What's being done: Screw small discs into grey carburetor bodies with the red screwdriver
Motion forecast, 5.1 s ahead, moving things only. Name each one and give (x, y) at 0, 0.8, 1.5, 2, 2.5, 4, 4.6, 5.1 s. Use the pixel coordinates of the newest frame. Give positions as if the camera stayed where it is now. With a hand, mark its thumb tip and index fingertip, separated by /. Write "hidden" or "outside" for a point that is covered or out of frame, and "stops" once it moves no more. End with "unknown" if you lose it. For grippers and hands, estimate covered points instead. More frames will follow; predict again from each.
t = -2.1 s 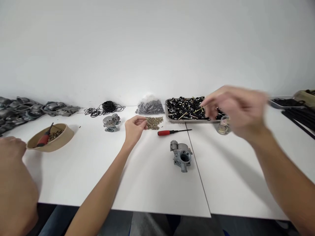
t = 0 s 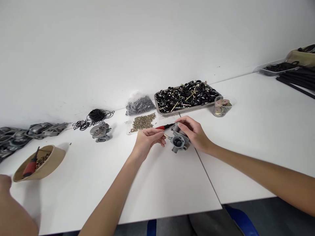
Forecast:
red-handled screwdriver: (164, 127) (164, 127) (164, 127) (164, 127) (164, 127) (134, 121) (168, 135) (168, 135)
grey carburetor body: (180, 138) (180, 140) (183, 150) (183, 149) (182, 151) stops
thin brass shaft: (167, 137) (174, 141) (184, 155) (184, 154) (185, 155) (185, 155) (185, 155) (166, 149)
left hand: (165, 133)/(165, 133) (172, 139)/(171, 140) (175, 156)/(173, 151) (176, 157)/(174, 149) (159, 132)/(160, 125) (131, 117)/(132, 119) (169, 145)/(167, 142) (164, 150)/(162, 148)
right hand: (179, 123)/(177, 123) (177, 124)/(174, 125) (173, 129)/(172, 136) stops

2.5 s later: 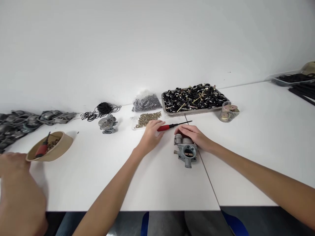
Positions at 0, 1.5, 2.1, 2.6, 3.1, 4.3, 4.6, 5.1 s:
red-handled screwdriver: (169, 127) (142, 117) (173, 133) stops
thin brass shaft: (188, 154) (188, 154) (188, 154) (171, 147) (159, 128) (156, 122) (158, 120) (158, 127)
small black lever: hidden hidden hidden hidden hidden (163, 124) (161, 125) (156, 118)
left hand: (164, 130)/(166, 123) (140, 113)/(140, 115) (175, 143)/(172, 141) (168, 148)/(166, 145) (156, 127)/(154, 126) (153, 121)/(153, 117) (159, 125)/(160, 119) (158, 122)/(156, 118)

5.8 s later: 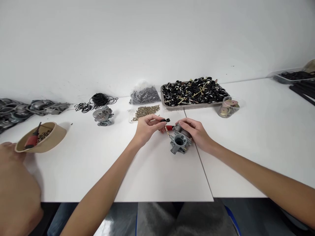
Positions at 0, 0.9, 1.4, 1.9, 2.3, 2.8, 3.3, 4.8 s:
red-handled screwdriver: (171, 128) (171, 128) (173, 127) (145, 110) (139, 109) stops
grey carburetor body: (180, 140) (183, 136) (185, 155) stops
thin brass shaft: (167, 131) (181, 139) (188, 160) (188, 160) (188, 160) (188, 160) (188, 160) hidden
small black lever: (166, 121) (173, 131) (174, 158) stops
small brass disc: hidden hidden hidden hidden hidden (226, 96) (188, 148) (188, 159)
left hand: (167, 123)/(163, 121) (172, 128)/(172, 131) (169, 132)/(170, 125) (143, 105)/(142, 108) (139, 104)/(137, 106) (138, 103)/(136, 106) (135, 100)/(132, 104) (135, 100)/(133, 106)
right hand: (179, 122)/(177, 125) (184, 118)/(180, 121) (174, 136)/(170, 141) unknown

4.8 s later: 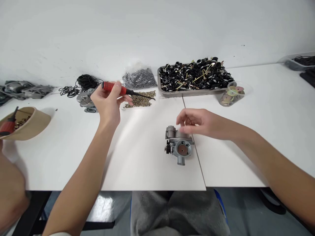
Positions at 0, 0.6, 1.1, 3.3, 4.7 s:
red-handled screwdriver: (124, 90) (142, 99) (144, 100) (158, 52) hidden
left hand: (122, 80)/(121, 88) (139, 88)/(139, 96) (143, 89)/(142, 97) unknown
right hand: (180, 129)/(178, 125) (175, 119)/(174, 114) (175, 118)/(176, 117) (180, 115)/(186, 115) (185, 166)/(164, 147)

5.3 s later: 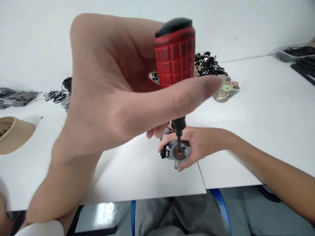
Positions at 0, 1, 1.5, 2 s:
grey carburetor body: (176, 149) (176, 149) (177, 160) (176, 152)

